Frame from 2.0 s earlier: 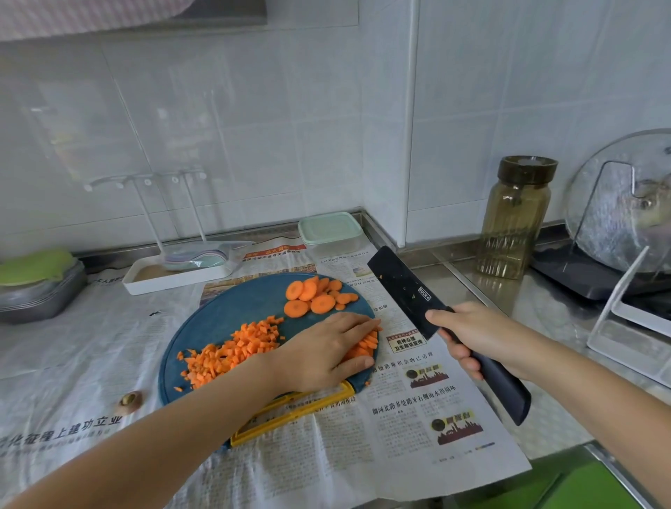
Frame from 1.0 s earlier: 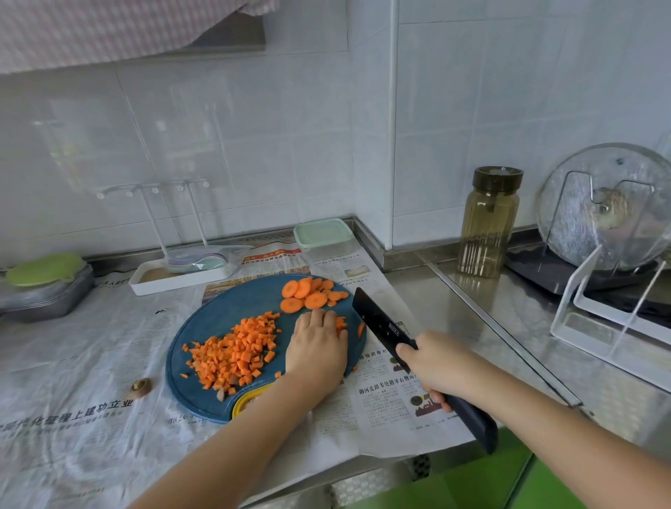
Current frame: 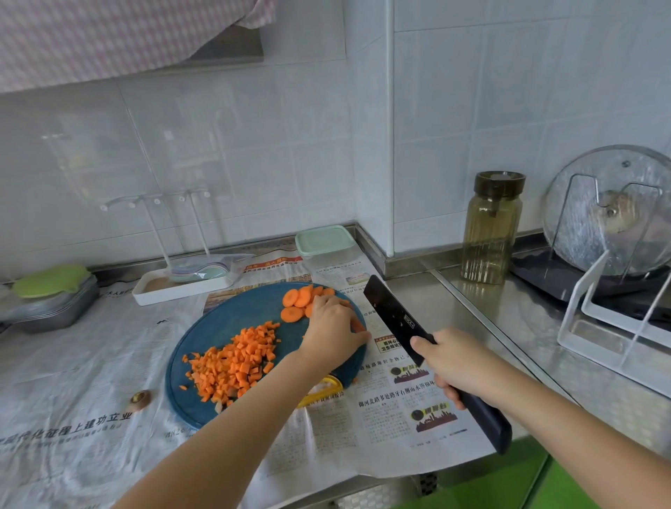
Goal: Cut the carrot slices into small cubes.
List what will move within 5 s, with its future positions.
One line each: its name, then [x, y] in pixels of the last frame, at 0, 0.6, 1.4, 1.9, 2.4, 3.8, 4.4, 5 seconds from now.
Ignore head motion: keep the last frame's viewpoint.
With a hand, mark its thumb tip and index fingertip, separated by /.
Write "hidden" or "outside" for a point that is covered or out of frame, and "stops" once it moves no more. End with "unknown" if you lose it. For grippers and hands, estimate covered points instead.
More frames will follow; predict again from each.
black kitchen knife: [429, 353] [398, 376] [369, 361] [366, 363] [377, 358] [369, 369] [376, 365] [370, 361]
left hand: [370, 328]/[363, 329] [336, 340]/[329, 313] [336, 359]/[319, 309] [333, 356]/[317, 319] [332, 355]/[317, 323] [329, 357]/[315, 320] [334, 346]/[317, 321] [334, 362]/[304, 353]
right hand: [411, 341]/[423, 369] [381, 360]/[392, 382] [367, 355]/[375, 372] [356, 352]/[371, 379] [364, 338]/[380, 369] [357, 354]/[371, 378] [365, 350]/[382, 372] [352, 343]/[372, 366]

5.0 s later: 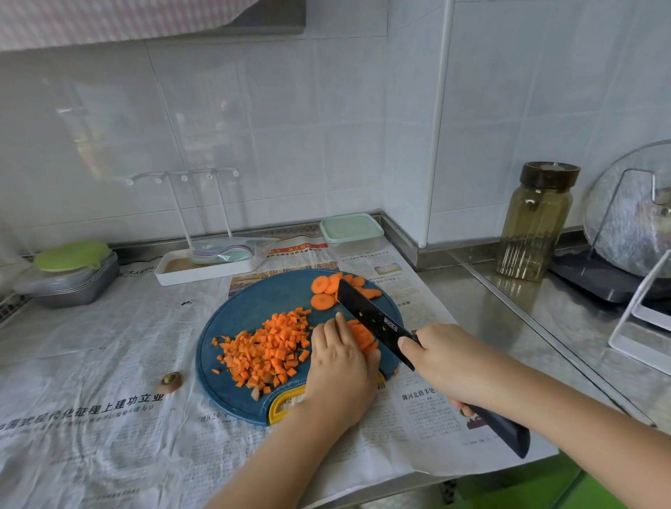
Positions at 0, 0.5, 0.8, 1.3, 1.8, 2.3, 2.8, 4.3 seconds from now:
black kitchen knife: [417, 354] [408, 363] [403, 361] [390, 350] [410, 351] [414, 352] [414, 342] [412, 347]
left hand: [373, 353]/[337, 343] [375, 345]/[350, 322] [369, 357]/[348, 352] [377, 346]/[347, 314] [368, 335]/[342, 304] [375, 332]/[334, 293] [359, 336]/[341, 309] [357, 327]/[343, 309]
right hand: [399, 334]/[418, 359] [394, 347]/[411, 377] [393, 350]/[410, 372] [388, 345]/[402, 361] [399, 339]/[418, 363] [401, 337]/[417, 360] [400, 328]/[415, 348] [403, 335]/[420, 356]

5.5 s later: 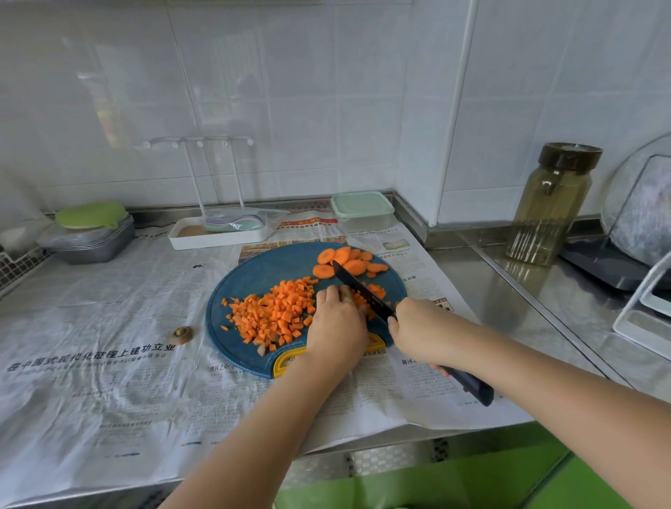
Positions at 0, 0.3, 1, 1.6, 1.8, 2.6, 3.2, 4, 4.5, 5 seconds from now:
black kitchen knife: [398, 321] [401, 319] [398, 319] [392, 312] [392, 310] [424, 323] [411, 327] [394, 324] [386, 321] [378, 318]
left hand: [362, 298]/[345, 283] [362, 299]/[347, 283] [360, 299]/[347, 285] [364, 299]/[353, 283] [375, 302]/[348, 272] [379, 305]/[343, 263] [368, 307]/[343, 277] [362, 310]/[347, 288] stops
right hand: [393, 315]/[402, 329] [395, 312]/[413, 335] [390, 316]/[410, 342] [381, 308]/[402, 341] [384, 306]/[404, 336] [412, 314]/[425, 336] [394, 310]/[414, 330] [388, 316]/[399, 330] unknown

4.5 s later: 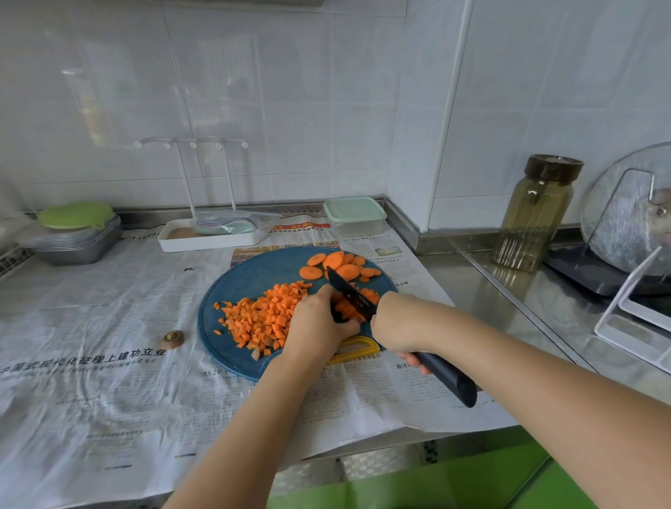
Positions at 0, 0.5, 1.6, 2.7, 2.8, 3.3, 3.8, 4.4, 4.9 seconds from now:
black kitchen knife: [381, 324] [373, 322] [381, 327] [371, 324] [374, 326] [385, 326] [385, 333] [379, 333] [414, 310]
left hand: [359, 316]/[341, 295] [358, 317]/[341, 295] [348, 316]/[335, 292] [334, 311]/[342, 308] [337, 310]/[339, 309] [339, 311]/[329, 315] [341, 311]/[331, 312] [336, 309]/[330, 314] [329, 300]/[320, 303]

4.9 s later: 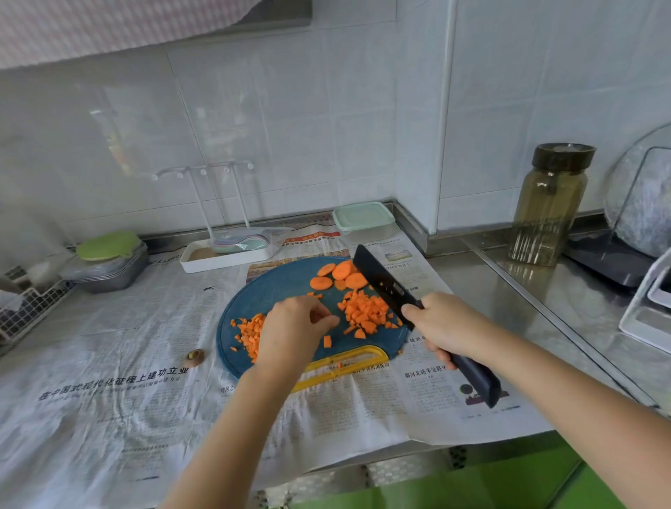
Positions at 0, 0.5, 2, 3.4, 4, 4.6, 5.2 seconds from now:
black kitchen knife: [418, 318] [428, 330] [354, 322] [397, 312] [323, 317] [323, 308] [366, 287]
bunch of cut carrot strips: [366, 312] [366, 312] [329, 316] [323, 320] [299, 319] [306, 332] [306, 332]
left hand: [334, 312]/[327, 315] [335, 352]/[331, 349] [262, 306]/[267, 301] [237, 303]/[244, 293] [222, 311]/[247, 298] [279, 258]/[299, 241] [283, 284]/[295, 284]
right hand: [407, 307]/[418, 330] [420, 329]/[435, 333] [369, 338]/[364, 333] [392, 307]/[403, 310] [335, 322]/[338, 318] [331, 302]/[330, 306] [351, 286]/[369, 280]

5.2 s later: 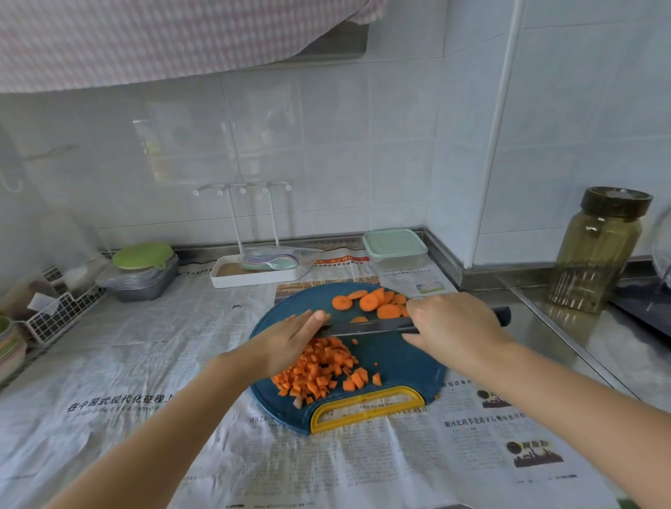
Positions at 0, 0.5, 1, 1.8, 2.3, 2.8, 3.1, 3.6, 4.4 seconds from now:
black kitchen knife: [409, 324] [402, 307] [426, 299] [423, 292] [431, 292] [426, 296] [428, 295] stops
small stack of round carrot slices: [369, 301] [369, 301] [369, 301] [369, 301] [371, 299] [357, 299] [387, 316] [391, 335] [395, 334]
left hand: [323, 314]/[330, 312] [366, 311]/[360, 267] [314, 307]/[328, 278] [324, 297]/[343, 269] [368, 313]/[388, 288] [365, 308]/[363, 293] [399, 314]/[393, 310] [402, 339]/[382, 324] [393, 345]/[409, 319]
right hand: [394, 322]/[412, 317] [389, 286]/[407, 322] [414, 272]/[428, 311] [421, 288]/[440, 309] [423, 286]/[443, 306] [419, 289]/[438, 306] stops

